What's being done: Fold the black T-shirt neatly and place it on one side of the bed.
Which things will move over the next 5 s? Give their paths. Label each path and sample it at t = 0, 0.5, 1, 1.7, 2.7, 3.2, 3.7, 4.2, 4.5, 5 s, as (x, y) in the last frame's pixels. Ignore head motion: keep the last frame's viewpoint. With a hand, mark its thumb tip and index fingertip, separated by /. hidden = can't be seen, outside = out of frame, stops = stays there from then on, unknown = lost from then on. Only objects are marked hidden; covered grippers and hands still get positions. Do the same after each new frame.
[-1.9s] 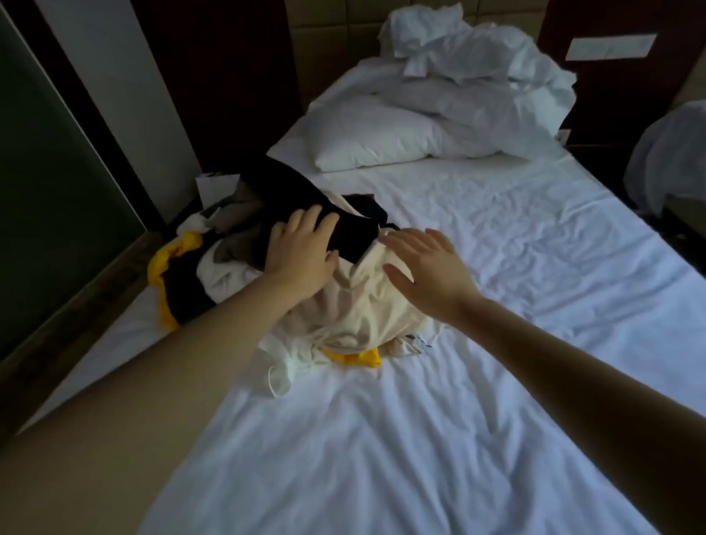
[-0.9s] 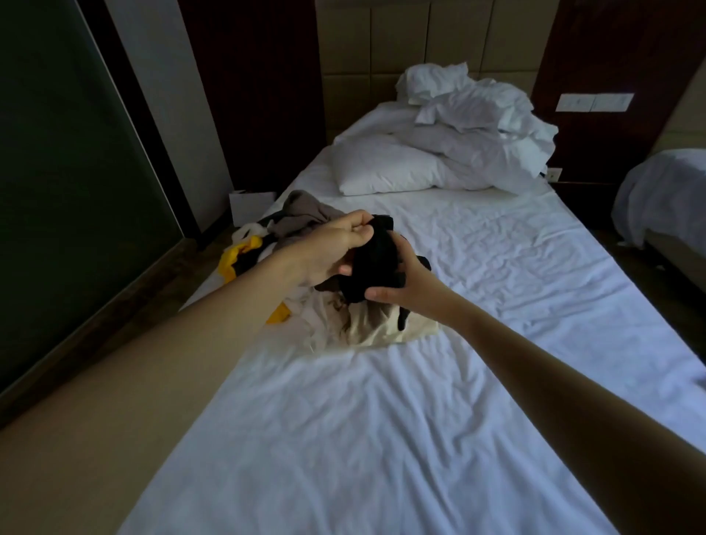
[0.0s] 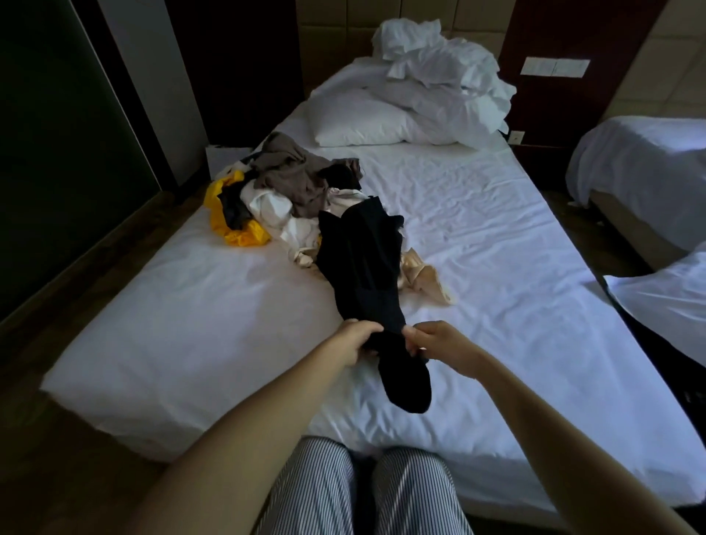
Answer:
black T-shirt: (370, 287) (384, 317) (412, 340) (430, 380) (417, 327) (395, 263) (422, 275) (384, 218) (356, 236) (366, 252)
left hand: (385, 332)/(378, 329) (390, 317)/(396, 327) (372, 319)/(372, 322) (451, 334)/(461, 319) (387, 249)/(381, 262) (349, 236)/(339, 233) (343, 260)/(333, 263) (345, 106)/(345, 115) (354, 50)/(364, 61) (335, 150)/(327, 144)
right hand: (398, 331)/(409, 350) (410, 347)/(409, 342) (467, 347)/(457, 356) (435, 368)/(441, 318) (445, 300)/(462, 304) (429, 208)/(441, 220) (480, 209)/(483, 220) (499, 165)/(491, 181) (473, 172)/(481, 178) (435, 192)/(441, 206)

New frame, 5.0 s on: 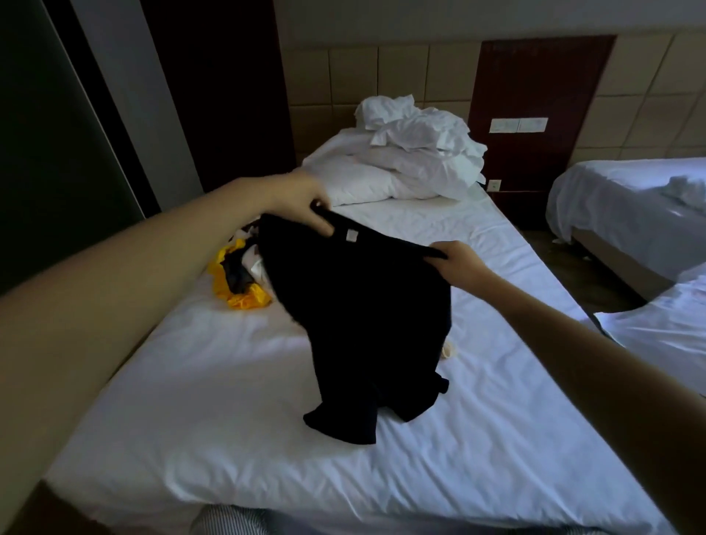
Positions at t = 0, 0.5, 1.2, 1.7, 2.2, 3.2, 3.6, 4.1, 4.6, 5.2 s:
black T-shirt: (364, 314) (389, 284) (384, 222) (371, 244) (375, 341) (385, 399) (383, 395) (386, 327) (388, 281) (389, 279)
left hand: (331, 227)/(323, 222) (317, 173)/(321, 186) (276, 73)/(288, 80) (294, 106)/(293, 121) (304, 367)/(307, 367) (307, 360)/(290, 358) (307, 353)/(310, 356) (267, 260)/(268, 257) (263, 215)/(271, 213) (264, 204)/(262, 197)
right hand: (422, 255)/(428, 267) (459, 203)/(464, 217) (502, 95)/(503, 107) (477, 120)/(479, 130) (457, 372)/(472, 375) (448, 361)/(466, 361) (445, 354)/(452, 357) (495, 267)/(499, 274) (518, 225)/(515, 214) (519, 206)/(516, 199)

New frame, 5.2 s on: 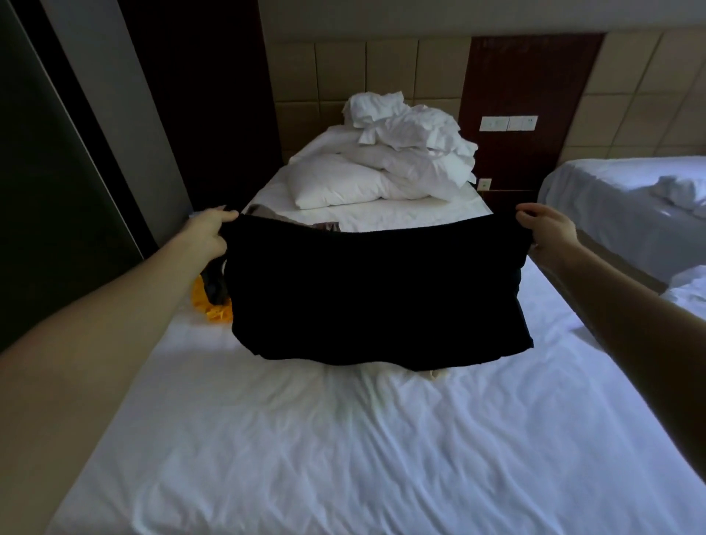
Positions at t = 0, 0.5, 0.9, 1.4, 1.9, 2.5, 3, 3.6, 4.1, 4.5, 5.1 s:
black T-shirt: (377, 296) (372, 332) (373, 428) (375, 457) (373, 467) (379, 455) (379, 455) (394, 456) (446, 482) (420, 483) (348, 448)
left hand: (239, 215)/(237, 206) (217, 316)/(226, 305) (232, 477)/(240, 471) (214, 496)/(220, 477) (222, 514)/(219, 501) (410, 463)/(411, 434) (364, 402)/(361, 375) (503, 403)/(502, 391) (561, 407)/(558, 404) (508, 396)/(519, 390) (500, 447)/(505, 424)
right hand: (516, 216)/(512, 208) (540, 318)/(529, 305) (518, 474)/(522, 475) (518, 493)/(523, 485) (521, 523)/(522, 519) (415, 477)/(410, 439) (424, 431)/(420, 401) (547, 439)/(560, 441) (563, 470)/(571, 486) (532, 457)/(529, 452) (474, 483)/(477, 464)

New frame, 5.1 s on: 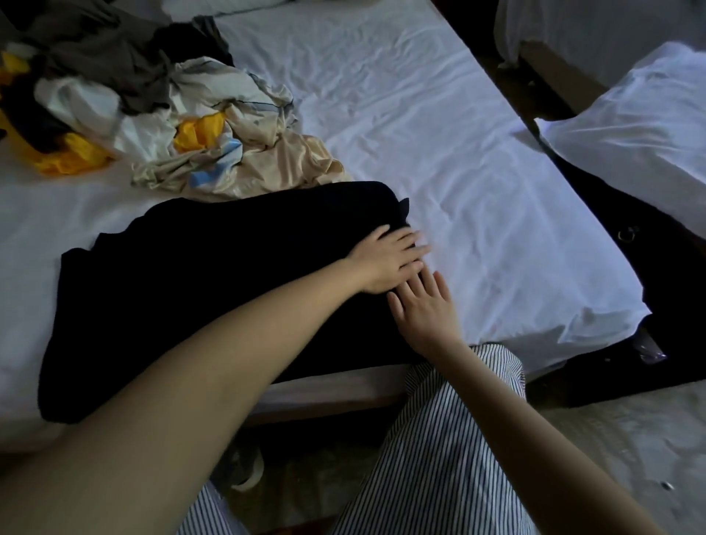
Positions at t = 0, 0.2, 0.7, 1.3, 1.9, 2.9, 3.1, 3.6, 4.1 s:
black T-shirt: (237, 285) (237, 281) (237, 278) (233, 291) (271, 295) (216, 292) (211, 290) (219, 285) (211, 291)
left hand: (419, 259)/(427, 236) (399, 232)/(398, 208) (384, 204)/(378, 207) (375, 253)/(368, 223) (55, 310)/(45, 307) (61, 287)/(79, 300) (70, 281)/(86, 303) (33, 293)/(50, 300) (36, 293)/(51, 302)
right hand: (389, 297)/(396, 281) (398, 306)/(401, 280) (430, 283)/(430, 288) (375, 324)/(383, 287) (162, 319)/(167, 285) (91, 322)/(100, 292) (86, 279)/(101, 283) (119, 254)/(130, 253) (94, 255)/(92, 228)

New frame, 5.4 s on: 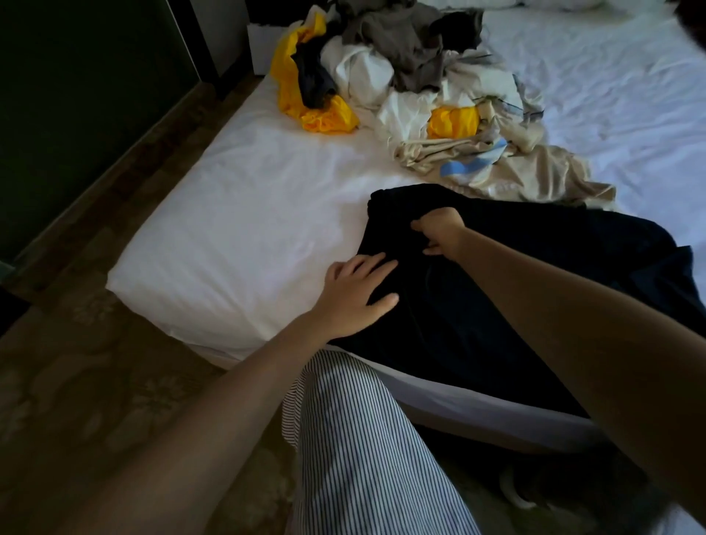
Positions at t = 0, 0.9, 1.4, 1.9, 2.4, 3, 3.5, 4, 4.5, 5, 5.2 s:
black T-shirt: (518, 298) (520, 303) (518, 304) (545, 309) (628, 313) (628, 334) (600, 324) (611, 328) (609, 326) (613, 314) (613, 314)
left hand: (394, 292)/(396, 261) (390, 261)/(396, 240) (363, 272)/(338, 277) (402, 258)/(394, 253) outside/(701, 346) outside (665, 266)/(625, 243) (705, 266)/outside (612, 288)/(616, 265) (623, 364)/(607, 323) (537, 303)/(528, 269)
right hand: (410, 220)/(415, 226) (507, 280)/(500, 254) (694, 334)/outside outside/(700, 366) outside (693, 371)/outside (696, 395)/(688, 405) outside outside (616, 340)/(602, 303) (657, 341)/(661, 308)

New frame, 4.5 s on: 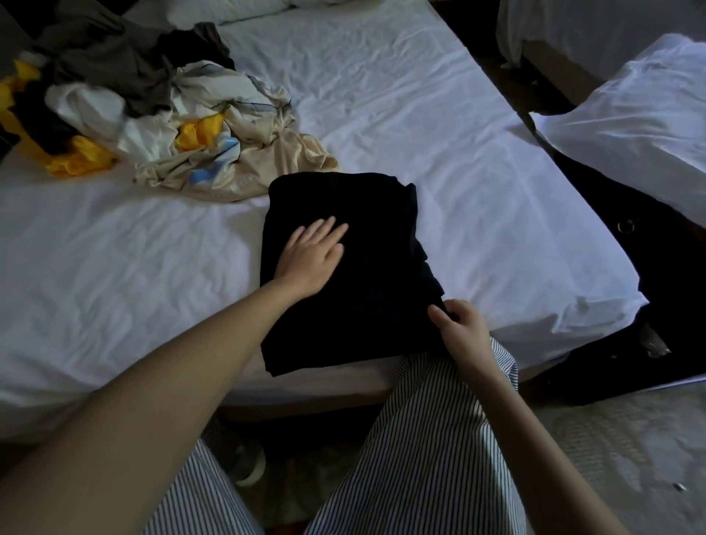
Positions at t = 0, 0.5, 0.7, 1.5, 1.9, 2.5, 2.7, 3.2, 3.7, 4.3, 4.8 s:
black T-shirt: (351, 274) (347, 263) (347, 263) (343, 262) (340, 263) (348, 292) (352, 291) (357, 296) (357, 296) (356, 299) (350, 294)
left hand: (340, 242)/(346, 221) (336, 305)/(343, 272) (281, 276)/(276, 248) (267, 345)/(292, 314) (257, 350)/(297, 318) (332, 282)/(331, 273) (314, 235)/(314, 203) (303, 211)/(296, 210) (293, 202)/(288, 207) (345, 238)/(349, 208) (363, 218)/(337, 194)
right hand: (429, 306)/(439, 321) (333, 286)/(329, 258) (373, 275)/(379, 245) (395, 328)/(389, 302) (396, 332)/(383, 307) (350, 264)/(361, 268) (356, 255)/(355, 228) (361, 200)/(367, 194) (358, 189)/(359, 200) (356, 233)/(359, 209) (373, 286)/(390, 269)

